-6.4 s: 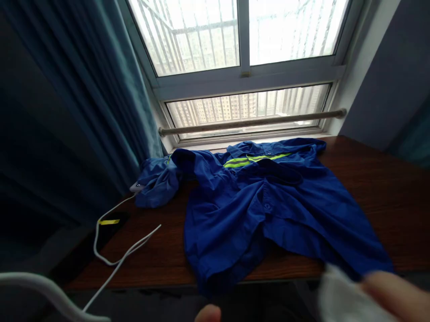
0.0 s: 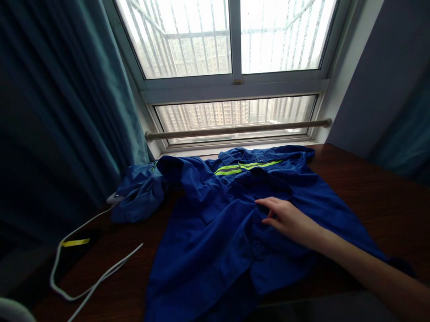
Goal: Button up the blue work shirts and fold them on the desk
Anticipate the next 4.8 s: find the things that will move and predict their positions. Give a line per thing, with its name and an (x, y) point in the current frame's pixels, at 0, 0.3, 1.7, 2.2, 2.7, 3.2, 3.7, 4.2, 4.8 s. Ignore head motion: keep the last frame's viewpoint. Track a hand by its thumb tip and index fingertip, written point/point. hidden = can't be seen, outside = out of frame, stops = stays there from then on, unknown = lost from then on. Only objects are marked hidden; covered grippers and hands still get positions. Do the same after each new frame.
blue work shirt with reflective stripes: (249, 219) (245, 213) (244, 205) stops
right hand: (265, 224)/(253, 205) (263, 199)/(262, 199) (253, 190)/(250, 188) (253, 191)/(248, 188) (254, 190)/(246, 187) (252, 189)/(250, 188) (252, 190)/(254, 192) (253, 188)/(256, 190) (254, 190)/(251, 187)

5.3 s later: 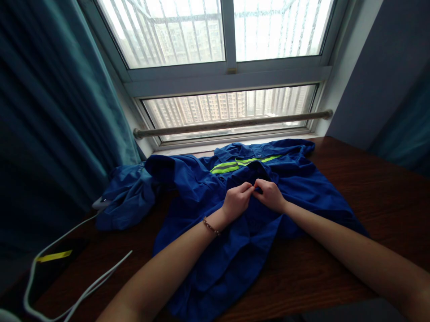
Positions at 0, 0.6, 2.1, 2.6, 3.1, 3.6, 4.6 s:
left hand: (251, 193)/(257, 190) (252, 191)/(259, 187) (249, 187)/(245, 195) (247, 189)/(247, 194) (252, 192)/(250, 196) (262, 204)/(268, 193) (236, 199)/(232, 194)
right hand: (254, 190)/(255, 191) (254, 187)/(261, 193) (250, 194)/(252, 196) (251, 193)/(252, 196) (253, 190)/(256, 191) (258, 180)/(255, 180) (276, 164)/(277, 172)

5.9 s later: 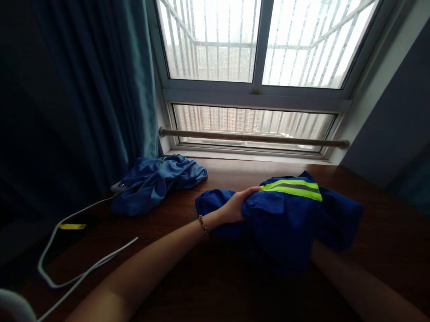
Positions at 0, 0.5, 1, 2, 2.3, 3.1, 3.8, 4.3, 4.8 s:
blue work shirt with reflective stripes: (286, 217) (196, 133) (172, 168) stops
left hand: (260, 216)/(265, 190) (182, 146)/(176, 137) (167, 165)/(147, 163) (249, 209)/(253, 202) stops

